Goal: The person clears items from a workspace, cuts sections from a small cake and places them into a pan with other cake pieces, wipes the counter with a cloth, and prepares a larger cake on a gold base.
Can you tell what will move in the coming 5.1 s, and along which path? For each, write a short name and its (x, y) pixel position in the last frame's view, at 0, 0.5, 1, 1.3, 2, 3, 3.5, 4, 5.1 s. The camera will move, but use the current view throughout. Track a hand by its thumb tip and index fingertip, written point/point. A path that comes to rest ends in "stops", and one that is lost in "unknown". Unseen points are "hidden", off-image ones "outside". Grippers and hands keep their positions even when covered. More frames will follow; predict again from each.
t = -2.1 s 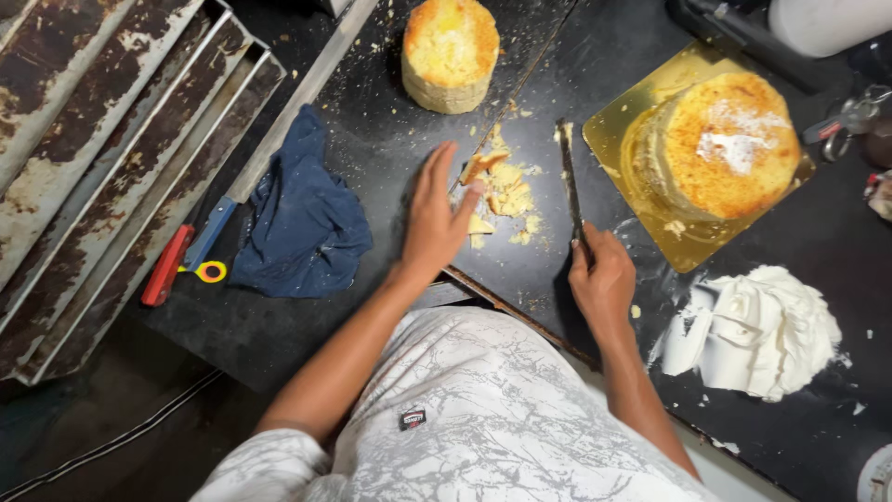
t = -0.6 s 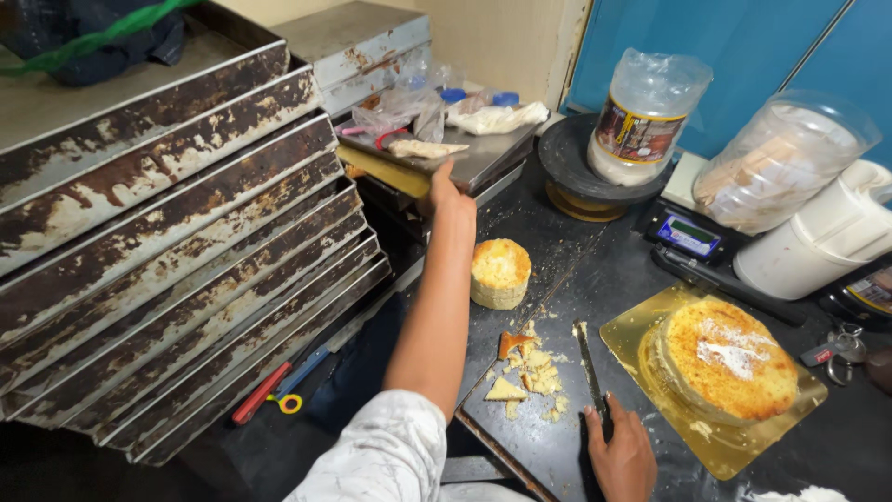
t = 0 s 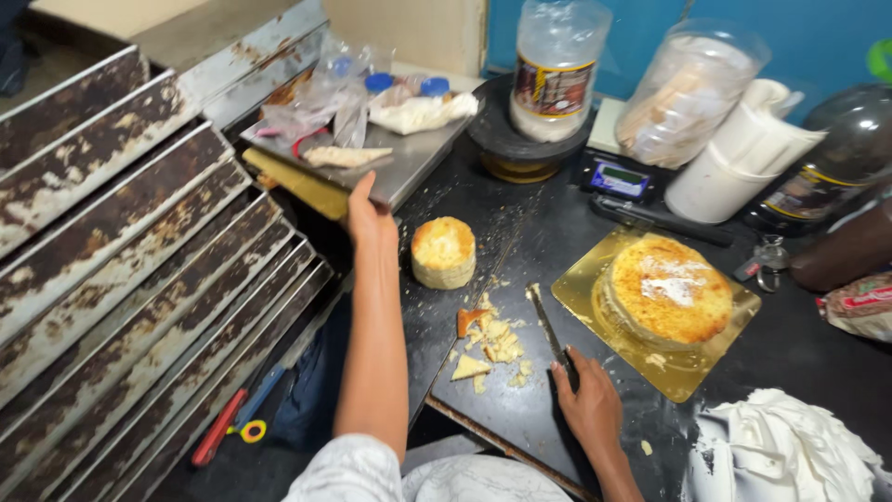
metal tray with piping bags, jars and gold board: (365, 137) (417, 169) (509, 260) (620, 300) outside outside outside hidden hidden
palette knife with purple handle: (552, 339) (561, 333) (620, 368) (668, 397) outside outside outside outside (575, 496)
pile of cake trimmings: (488, 343) (488, 343) (488, 343) (488, 343) (488, 343) (488, 343) (488, 343) (488, 343) (557, 451)
left hand: (371, 175)/(362, 173) (420, 228)/(408, 221) (454, 331)/(453, 308) (513, 347)/(515, 321) outside outside outside (690, 281)/(654, 264) (550, 406)/(528, 366)
right hand: (555, 366)/(572, 349) (564, 359)/(580, 343) (601, 365)/(611, 342) (768, 428)/(740, 387) outside outside outside outside outside/(573, 482)

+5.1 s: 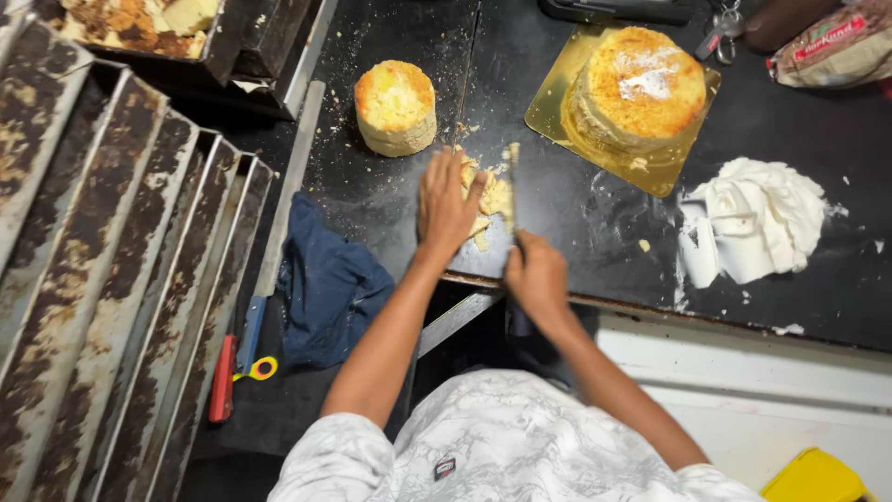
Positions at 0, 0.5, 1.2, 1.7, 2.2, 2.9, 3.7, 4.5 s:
palette knife with purple handle: (514, 230) (444, 113) outside outside outside outside (478, 107) (364, 76)
small round layer cake: (396, 107) (396, 107) (396, 107) (396, 107) (396, 107) (396, 107) (402, 118) (270, 172)
pile of cake trimmings: (488, 195) (445, 93) outside hidden hidden hidden hidden hidden
left hand: (485, 174)/(457, 147) (420, 80)/(451, 64) outside outside outside outside (391, 67)/(364, 92) (170, 127)/(231, 83)
right hand: (515, 249)/(519, 230) (459, 145)/(462, 118) outside outside outside (478, 14)/(484, 19) (508, 167)/(499, 145) (413, 86)/(378, 83)

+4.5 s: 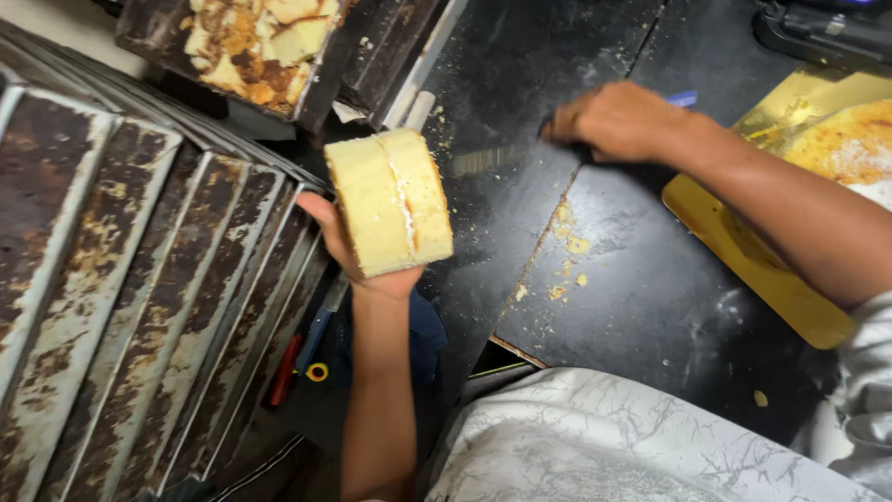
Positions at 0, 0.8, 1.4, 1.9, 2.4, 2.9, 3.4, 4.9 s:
palette knife with purple handle: (537, 142) (551, 120) (425, 233) (583, 237) (685, 270) (633, 321) (635, 339) (568, 465)
small round layer cake: (390, 201) (507, 36) outside stops
dark blue wiping cloth: (422, 335) (422, 335) (319, 447) (307, 454) stops
right hand: (590, 139)/(546, 124) (594, 140)/(564, 113) (455, 222)/(426, 220) (638, 284)/(606, 260) (706, 324)/(706, 286) (690, 373)/(654, 329) (690, 379)/(652, 341) (587, 497)/(577, 467)

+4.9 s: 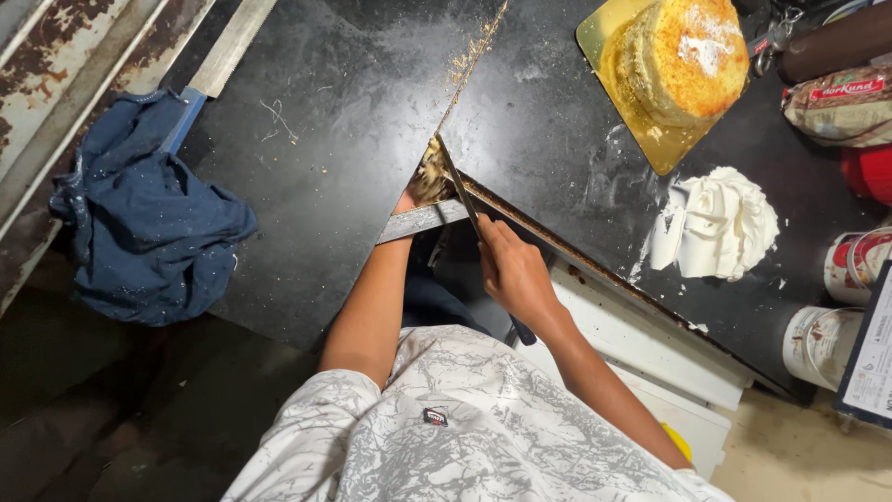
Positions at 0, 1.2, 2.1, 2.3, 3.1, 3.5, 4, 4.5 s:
palette knife with purple handle: (471, 216) (495, 235) outside outside outside outside outside (47, 353)
left hand: (390, 163)/(414, 155) (406, 181)/(424, 184) outside outside outside outside (244, 103)/(217, 77) (149, 434)/(134, 432)
right hand: (484, 248)/(480, 213) (510, 268)/(504, 234) outside outside outside outside unknown

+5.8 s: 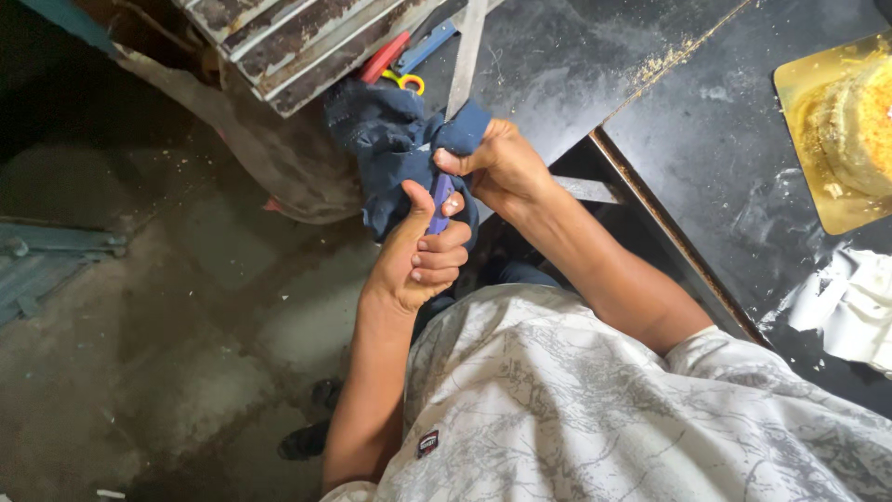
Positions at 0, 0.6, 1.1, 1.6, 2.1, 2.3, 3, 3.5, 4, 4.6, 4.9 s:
palette knife with purple handle: (457, 105) (434, 197) (365, 159) (414, 124) (496, 131) (516, 105) (378, 145) (423, 137) (509, 111) (520, 165) (445, 130)
dark blue wiping cloth: (404, 153) (425, 119) (437, 95) (580, 48) (709, 6) (633, 108) (495, 155) (577, 215) (505, 140) stops
left hand: (410, 185)/(443, 213) (384, 283)/(412, 303) (343, 180)/(405, 201) (394, 154)/(426, 178) (481, 144)/(484, 163) (498, 120)/(492, 148) (329, 219)/(368, 234) (397, 210)/(410, 229) (445, 169)/(465, 201) (456, 207)/(457, 208) (410, 192)/(421, 198)
right hand: (439, 156)/(442, 137) (457, 62)/(455, 50) (461, 126)/(485, 68) unknown

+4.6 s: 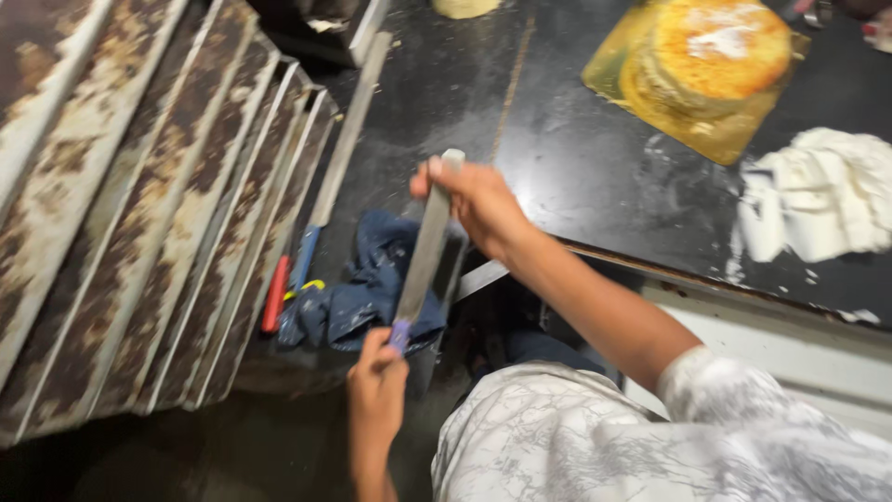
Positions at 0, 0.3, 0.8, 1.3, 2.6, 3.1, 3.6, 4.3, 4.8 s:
palette knife with purple handle: (425, 258) (354, 263) (514, 130) (460, 126) stops
dark round cake turntable: hidden hidden outside outside outside outside (526, 44) (583, 134) (567, 147)
large cake on gold base: (711, 53) (711, 53) (711, 53) (711, 53) (711, 53) (711, 53) (711, 53) (700, 70) (708, 52)
left hand: (394, 352)/(397, 348) (360, 345)/(374, 339) (371, 226)/(382, 219) (352, 92)/(341, 70) (440, 62)/(447, 70) (455, 103)/(458, 108) (456, 75)/(495, 76) (549, 90)/(534, 89) (538, 95)/(521, 96)
right hand: (438, 167)/(423, 175) (458, 169)/(428, 185) (525, 151)/(525, 136) (414, 128)/(388, 92) outside outside (706, 6)/outside (796, 64)/(806, 98) (825, 37)/(806, 46)

